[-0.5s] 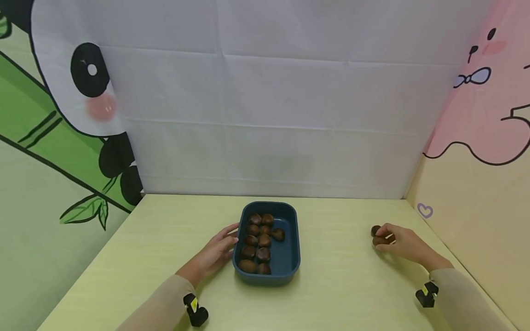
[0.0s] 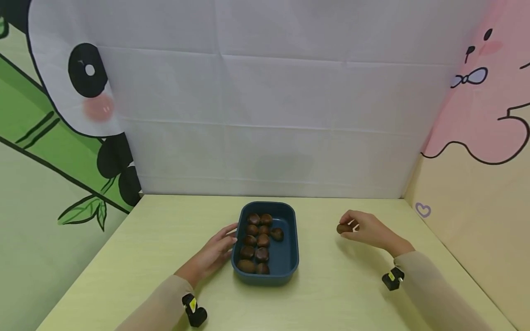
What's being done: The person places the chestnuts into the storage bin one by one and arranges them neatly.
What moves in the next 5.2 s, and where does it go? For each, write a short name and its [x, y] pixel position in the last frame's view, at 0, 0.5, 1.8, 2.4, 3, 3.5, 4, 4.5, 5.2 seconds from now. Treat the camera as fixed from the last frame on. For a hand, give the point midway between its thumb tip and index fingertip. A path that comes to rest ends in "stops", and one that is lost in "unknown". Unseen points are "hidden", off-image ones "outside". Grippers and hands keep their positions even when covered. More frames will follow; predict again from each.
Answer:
brown chestnut: [344, 229] [307, 223] [274, 243] stops
dark brown chestnut: [376, 231] [376, 231] [376, 231] [376, 231] [376, 231] [376, 231] [376, 231] [377, 229] [364, 224]
right hand: [333, 230] [296, 225] [265, 244] [265, 244] [275, 229] [323, 217] [359, 222] [363, 227] [349, 222]

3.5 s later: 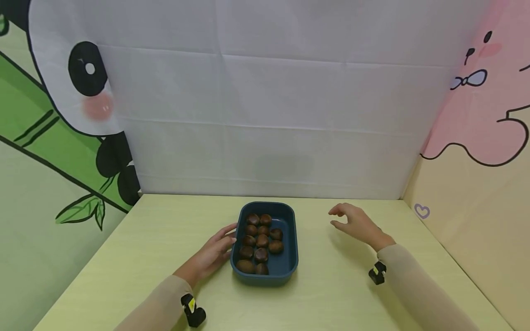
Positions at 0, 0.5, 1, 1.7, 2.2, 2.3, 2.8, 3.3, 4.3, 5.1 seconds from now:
dark brown chestnut: [375, 232] [375, 232] [376, 230] [363, 224] [335, 218] [329, 218] [296, 225] [277, 247] [273, 258] [274, 259]
right hand: [322, 218] [359, 223] [363, 228] [348, 222] [322, 218] [315, 219] [284, 227] [267, 250] [266, 258] [270, 247]

